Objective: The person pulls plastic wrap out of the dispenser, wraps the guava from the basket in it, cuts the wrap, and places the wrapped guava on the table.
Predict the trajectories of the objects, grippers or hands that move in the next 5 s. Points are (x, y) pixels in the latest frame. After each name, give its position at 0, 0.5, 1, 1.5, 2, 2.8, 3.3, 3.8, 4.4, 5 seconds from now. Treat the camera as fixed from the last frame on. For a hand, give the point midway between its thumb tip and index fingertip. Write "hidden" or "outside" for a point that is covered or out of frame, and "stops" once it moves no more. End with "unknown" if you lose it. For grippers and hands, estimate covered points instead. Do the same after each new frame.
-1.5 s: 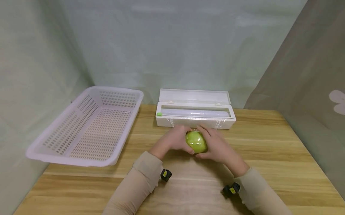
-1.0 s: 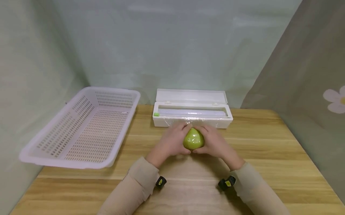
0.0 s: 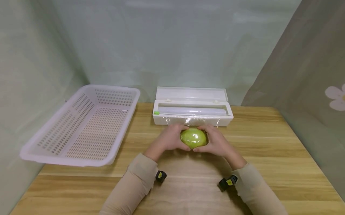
green guava: (194, 138) (193, 141) (192, 140) (190, 138) (184, 138) stops
clear plastic wrap sheet: (194, 128) (193, 131) (192, 129) (190, 128) (176, 131) stops
left hand: (184, 140) (185, 146) (183, 141) (177, 134) (161, 121) (156, 111) stops
right hand: (190, 140) (188, 142) (189, 138) (187, 135) (179, 130) (164, 118) (154, 113) (152, 114) (156, 114) (158, 114)

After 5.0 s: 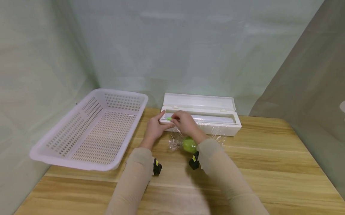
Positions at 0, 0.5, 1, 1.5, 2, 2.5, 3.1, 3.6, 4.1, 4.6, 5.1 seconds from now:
green cutter slider: (169, 119) (171, 119) (173, 118) (173, 119) (174, 119) (174, 119) (176, 119) (177, 119) stops
right hand: (165, 120) (166, 120) (168, 119) (169, 119) (169, 119) (170, 119) (171, 119) (172, 120) (173, 119) stops

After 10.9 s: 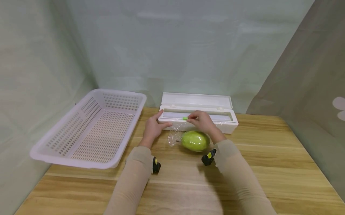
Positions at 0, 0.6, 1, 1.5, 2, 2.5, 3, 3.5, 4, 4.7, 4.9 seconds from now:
green cutter slider: (185, 118) (186, 118) (185, 119) (185, 119) (186, 118) (186, 119) (188, 119) (191, 119) stops
right hand: (181, 119) (182, 120) (180, 118) (179, 119) (179, 119) (181, 119) (183, 119) (186, 119) stops

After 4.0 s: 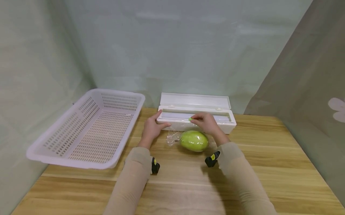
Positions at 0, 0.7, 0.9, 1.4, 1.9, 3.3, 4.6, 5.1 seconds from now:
green cutter slider: (191, 119) (192, 120) (192, 120) (193, 120) (195, 120) (197, 120) (199, 120) (200, 120)
right hand: (185, 120) (186, 120) (187, 120) (189, 121) (189, 121) (192, 121) (194, 121) (195, 121)

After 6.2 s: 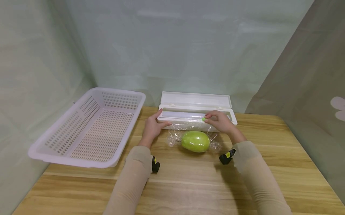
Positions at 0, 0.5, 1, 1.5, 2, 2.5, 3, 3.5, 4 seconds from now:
green cutter slider: (204, 119) (206, 119) (209, 119) (209, 120) (211, 120) (212, 119) stops
right hand: (200, 121) (202, 121) (204, 121) (204, 121) (206, 121) (208, 121) stops

